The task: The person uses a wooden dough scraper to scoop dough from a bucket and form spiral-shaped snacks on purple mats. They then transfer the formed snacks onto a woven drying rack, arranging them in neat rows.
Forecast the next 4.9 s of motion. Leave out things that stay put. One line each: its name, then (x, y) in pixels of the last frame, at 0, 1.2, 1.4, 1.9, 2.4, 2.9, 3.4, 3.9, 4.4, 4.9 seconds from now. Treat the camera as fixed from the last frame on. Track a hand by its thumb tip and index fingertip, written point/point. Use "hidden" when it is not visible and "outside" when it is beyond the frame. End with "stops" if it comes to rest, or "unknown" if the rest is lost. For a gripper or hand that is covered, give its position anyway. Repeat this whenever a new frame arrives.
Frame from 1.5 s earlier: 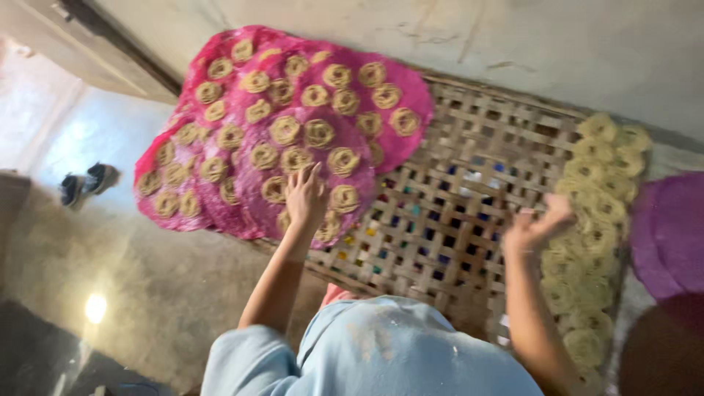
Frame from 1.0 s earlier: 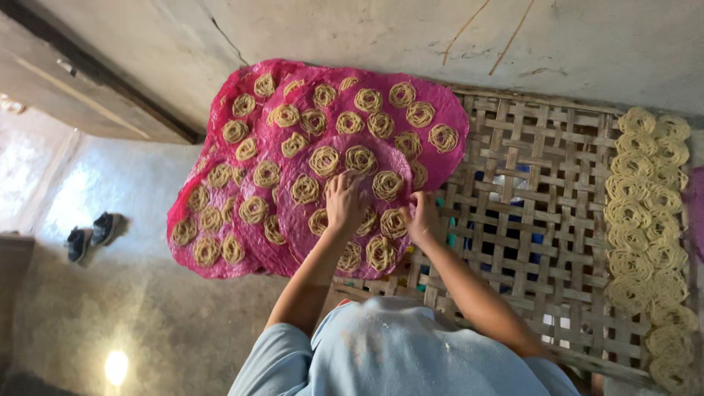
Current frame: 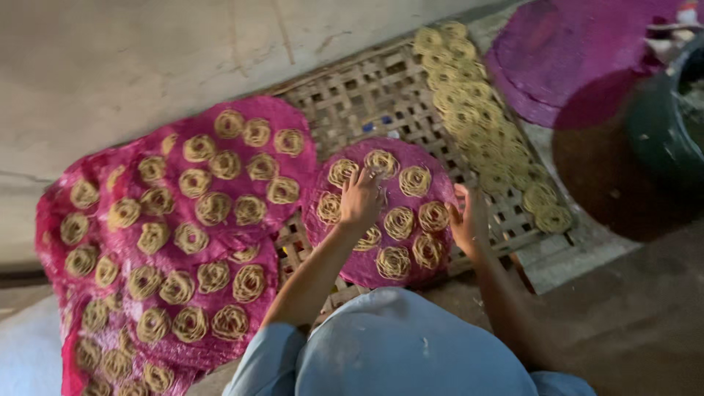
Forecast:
round pink mat: (380, 212) (359, 213) stops
spiral dough snack: (415, 181) (497, 206) (498, 205) (497, 207) (497, 207) hidden hidden hidden hidden hidden
spiral dough snack: (381, 164) (381, 164) (379, 170) (469, 220) (521, 229) hidden hidden hidden hidden hidden
spiral dough snack: (433, 216) (433, 216) (433, 216) (433, 216) (433, 216) (461, 221) (395, 61) (396, 51) stops
spiral dough snack: (343, 173) (343, 173) (343, 173) (343, 173) (343, 173) (343, 173) (343, 173) (343, 173) (359, 151) (400, 75)
left hand: (382, 190)/(379, 173) (374, 171)/(364, 148) (371, 169)/(359, 154) (452, 228)/(449, 204) (419, 222)/(416, 206) (432, 212)/(428, 203) (319, 188)/(313, 174) (305, 168)/(295, 157) (362, 156)/(351, 148) (351, 193)/(346, 174)
right hand: (445, 203)/(455, 186) (502, 205)/(509, 184) (504, 202)/(518, 181) (480, 224)/(477, 215) (518, 229)/(532, 215) (470, 216)/(462, 214) (394, 53)/(391, 42) (373, 78)/(374, 59) (359, 141)/(351, 146) (401, 67)/(405, 58)

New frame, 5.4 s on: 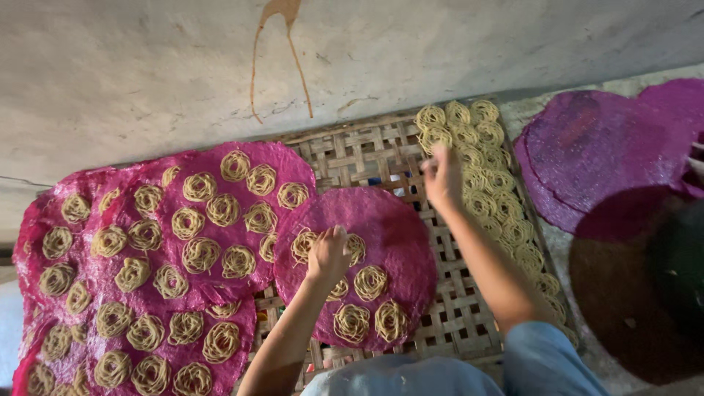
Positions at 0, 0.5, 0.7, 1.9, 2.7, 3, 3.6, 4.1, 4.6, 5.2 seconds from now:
spiral dough snack: (351, 250) (424, 192) (436, 159) stops
spiral dough snack: (370, 282) (370, 282) (370, 282) (439, 185) (445, 187) stops
spiral dough snack: (305, 246) (305, 246) (305, 246) (305, 246) (415, 219) (445, 208) (450, 214) stops
spiral dough snack: (391, 320) (391, 320) (391, 320) (391, 320) (391, 320) (391, 320) (393, 316) (451, 244) (453, 230) (456, 232)
spiral dough snack: (337, 288) (337, 288) (337, 288) (337, 288) (337, 288) (337, 288) (337, 288) (337, 288) (335, 275) (453, 258)
left hand: (345, 246)/(340, 230) (382, 257)/(374, 235) (369, 283)/(371, 258) (303, 254)/(284, 239) (402, 270)/(396, 243) (384, 314)/(388, 287) (393, 320)/(393, 306) (340, 286)/(332, 265) (334, 272)/(328, 275) (363, 322)/(361, 298)
right hand: (425, 164)/(430, 155) (430, 193)/(426, 188) (440, 156)/(444, 140) (440, 182)/(444, 168) (418, 215)/(414, 211) (447, 204)/(453, 187) (426, 322)/(421, 310) (457, 246)/(456, 232) (459, 230)/(468, 213) (455, 260)/(456, 246)

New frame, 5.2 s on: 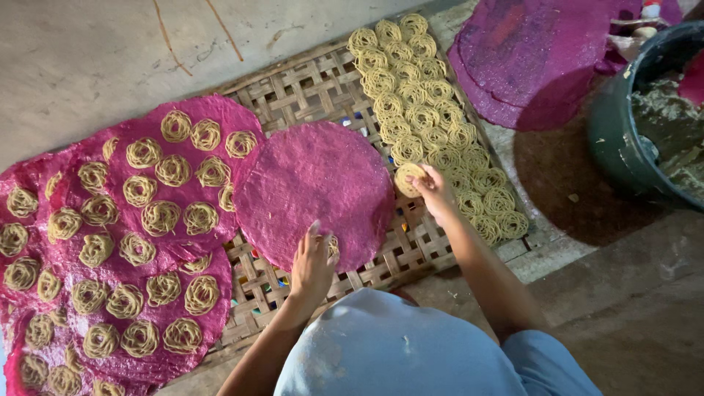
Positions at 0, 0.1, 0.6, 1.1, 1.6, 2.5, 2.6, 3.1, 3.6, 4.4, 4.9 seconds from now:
round pink mat: (315, 196) (315, 196) (315, 196) (315, 196) (315, 196) (340, 79) (408, 51) (580, 26) stops
round pink mat: hidden hidden hidden hidden hidden (348, 219) (348, 219) (324, 194) (310, 202) stops
spiral dough snack: (330, 250) (330, 250) (334, 251) (421, 201) (425, 198) (425, 198) (425, 198) (425, 198) (425, 198) hidden hidden
spiral dough snack: hidden hidden hidden hidden hidden hidden (341, 230) (341, 230) (341, 230) (348, 237) (401, 256)
left hand: (336, 254)/(329, 233) (326, 255)/(321, 230) (343, 255)/(343, 252) (382, 239)/(373, 212) (367, 227)/(365, 222) (312, 244)/(257, 227) (316, 235)/(272, 213) (290, 235)/(262, 208) (326, 235)/(322, 212) (342, 232)/(340, 216) (396, 262)/(395, 248)
right hand: (413, 181)/(413, 168) (416, 178)/(418, 160) (384, 231)/(378, 222) (425, 202)/(428, 186) (405, 212)/(412, 198) (445, 46)/(448, 44) (517, 8)/(524, 5) (566, 59)/(563, 60) (358, 196)/(343, 186) (444, 220)/(445, 216) (421, 246)/(411, 242)

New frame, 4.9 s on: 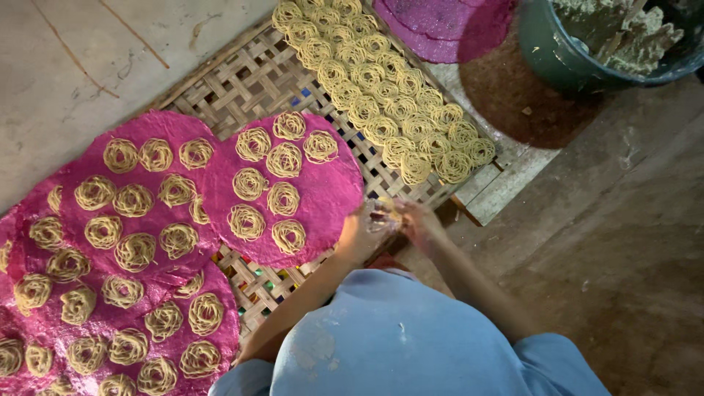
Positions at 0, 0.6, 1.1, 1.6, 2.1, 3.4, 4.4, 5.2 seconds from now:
spiral dough snack: (386, 215) (434, 184) (431, 184) (431, 184) hidden hidden hidden hidden
spiral dough snack: (320, 146) (320, 146) (320, 146) (337, 128) (255, 36) (267, 29) stops
spiral dough snack: (253, 144) (253, 144) (253, 144) (253, 144) (253, 144) (273, 49) (285, 49) (285, 49)
spiral dough snack: (249, 184) (249, 184) (249, 184) (249, 184) (249, 184) (249, 184) (290, 68) (299, 66)
spiral dough snack: (284, 161) (284, 161) (284, 161) (284, 161) (284, 161) (284, 161) (284, 161) (309, 93)
left hand: (384, 221)/(379, 208) (312, 167)/(300, 149) (305, 159)/(303, 139) (316, 150)/(302, 145) (266, 160)/(251, 151) (299, 143)/(287, 130) (262, 192)/(241, 182) (308, 174)/(288, 156)
right hand: (402, 200)/(392, 199) (437, 183)/(442, 163) (373, 171)/(372, 155) (340, 119)/(334, 119) (260, 29)/(255, 21) (286, 57)/(279, 34) (296, 69)/(292, 50) (308, 98)/(307, 97)

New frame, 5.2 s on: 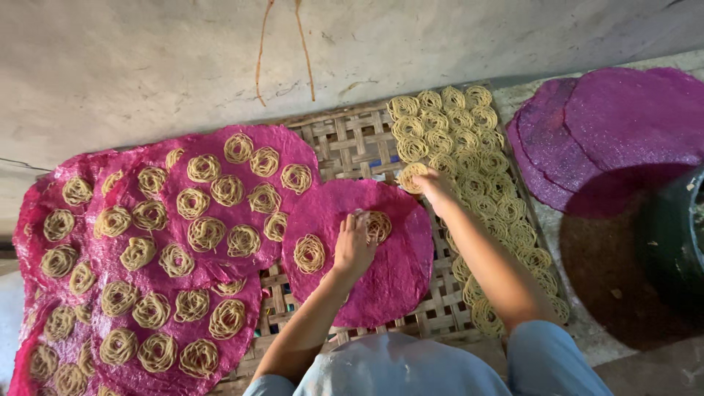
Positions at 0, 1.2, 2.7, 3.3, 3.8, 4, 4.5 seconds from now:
spiral dough snack: (376, 227) (417, 191) (424, 193) stops
spiral dough snack: (309, 253) (309, 253) (428, 216) stops
spiral dough snack: (344, 256) (344, 256) (326, 248) (374, 267) (442, 242) stops
spiral dough snack: (323, 292) (323, 292) (323, 292) (323, 292) (323, 292) (319, 301) (383, 319)
left hand: (372, 238)/(364, 214) (295, 255)/(276, 235) (324, 255)/(318, 234) (342, 286)/(331, 263) (305, 287)/(296, 270) (308, 289)/(301, 279) (354, 303)/(346, 289)
right hand: (407, 176)/(406, 174) (421, 186)/(425, 171) (429, 215)/(436, 195) (384, 259)/(376, 270) (444, 241)/(452, 229) (437, 247)/(444, 234) (368, 326)/(365, 307)

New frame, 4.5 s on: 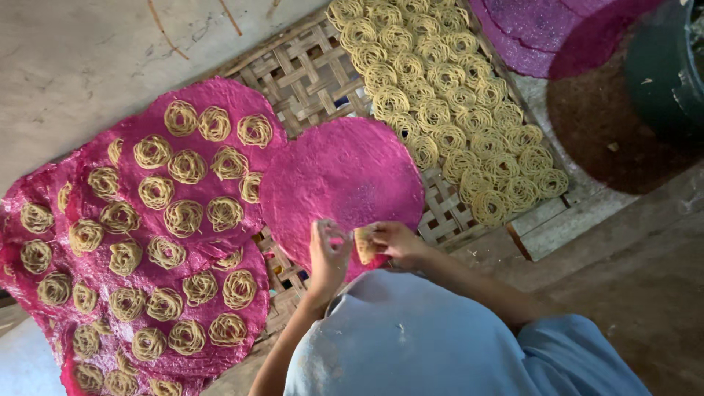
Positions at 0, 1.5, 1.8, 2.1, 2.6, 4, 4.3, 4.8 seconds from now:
round pink mat: (342, 194) (313, 202) (399, 26) outside outside stops
left hand: (350, 237)/(339, 227) (373, 230)/(365, 211) (363, 228)/(347, 211) (362, 223)/(344, 207) (365, 222)/(351, 206) (268, 211)/(256, 199) (270, 205)/(263, 193) (267, 196)/(267, 190)
right hand: (371, 254)/(363, 238) (359, 138)/(362, 134) outside outside outside (371, 169)/(375, 151) (348, 221)/(345, 207) (308, 170)/(295, 184)

